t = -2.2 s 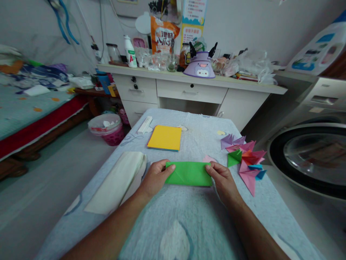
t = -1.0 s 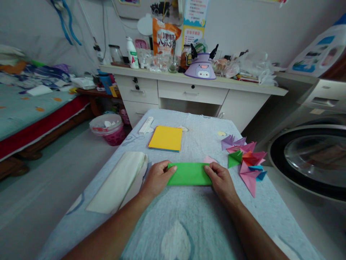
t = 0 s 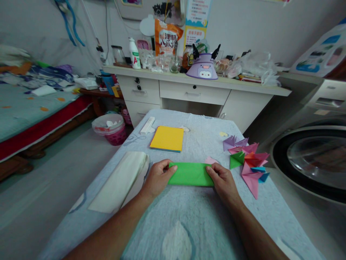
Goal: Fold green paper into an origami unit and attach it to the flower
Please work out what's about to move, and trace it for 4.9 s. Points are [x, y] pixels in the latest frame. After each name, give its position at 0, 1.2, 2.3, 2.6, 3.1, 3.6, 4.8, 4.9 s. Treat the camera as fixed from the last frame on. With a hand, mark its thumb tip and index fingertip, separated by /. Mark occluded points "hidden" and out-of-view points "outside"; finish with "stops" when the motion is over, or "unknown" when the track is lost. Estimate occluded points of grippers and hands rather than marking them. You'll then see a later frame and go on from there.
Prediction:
left hand: [177, 167]/[174, 173] [176, 166]/[171, 173] [175, 166]/[170, 174] [174, 168]/[171, 174] [173, 171]/[172, 169] [175, 173]/[180, 176] [176, 184]/[179, 176] [175, 184]/[178, 176]
right hand: [206, 167]/[212, 177] [206, 167]/[211, 177] [205, 167]/[208, 175] [202, 168]/[203, 175] [201, 172]/[203, 175] [200, 172]/[197, 173] [182, 182]/[196, 174] [184, 182]/[197, 174]

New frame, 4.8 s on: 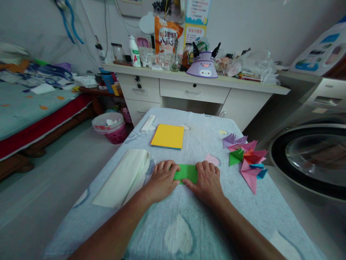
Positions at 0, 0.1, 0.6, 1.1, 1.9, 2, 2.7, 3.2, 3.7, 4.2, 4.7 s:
left hand: [177, 181]/[179, 172] [176, 181]/[179, 172] [167, 181]/[177, 173] [176, 179]/[177, 172] [177, 182]/[179, 165] [177, 182]/[178, 165] [164, 182]/[177, 164] [170, 187]/[177, 159] [180, 188]/[184, 162] [179, 185]/[187, 164] [178, 175]/[182, 170]
right hand: [183, 178]/[196, 171] [185, 179]/[197, 170] [203, 176]/[209, 165] [185, 179]/[190, 165] [182, 181]/[190, 158] [183, 181]/[190, 157] [205, 182]/[205, 156] [205, 177]/[202, 160] [198, 176]/[198, 163] [201, 171]/[198, 164] [202, 171]/[201, 169]

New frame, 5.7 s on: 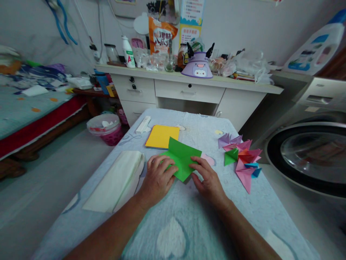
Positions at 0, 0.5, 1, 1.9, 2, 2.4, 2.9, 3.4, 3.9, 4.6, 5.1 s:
green paper sheet: [181, 158] [181, 161] [180, 162] [182, 167] [182, 168] [181, 174] stops
left hand: [172, 174]/[177, 171] [169, 176]/[175, 179] [175, 181]/[178, 182] [172, 182]/[176, 182] [172, 182]/[176, 182] [171, 190]/[172, 188] [171, 181]/[171, 181] [172, 173]/[170, 173] [172, 173]/[171, 172] [173, 169]/[169, 168] [171, 169]/[169, 163]
right hand: [194, 173]/[188, 166] [199, 169]/[193, 164] [196, 174]/[193, 173] [194, 179]/[192, 176] [194, 179]/[192, 178] [195, 182]/[190, 181] [193, 178]/[196, 185] [194, 172]/[195, 169] [195, 173]/[195, 170] [196, 169]/[199, 171] [198, 167]/[198, 173]

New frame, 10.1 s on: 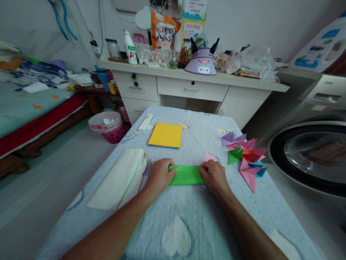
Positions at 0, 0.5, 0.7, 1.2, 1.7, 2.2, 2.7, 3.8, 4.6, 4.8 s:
left hand: [176, 169]/[174, 170] [172, 169]/[172, 169] [171, 168]/[172, 169] [172, 165]/[173, 164] [172, 164]/[173, 164] [172, 164]/[172, 165] [171, 163]/[170, 165] [170, 166]/[172, 162] [182, 173]/[178, 170] [182, 176]/[178, 170]
right hand: [200, 167]/[200, 171] [200, 168]/[201, 171] [200, 168]/[201, 171] [201, 166]/[202, 169] [201, 166]/[201, 169] [201, 166]/[201, 170] [200, 166]/[201, 169] [200, 168]/[202, 169] [190, 174]/[194, 171] [188, 176]/[194, 171]

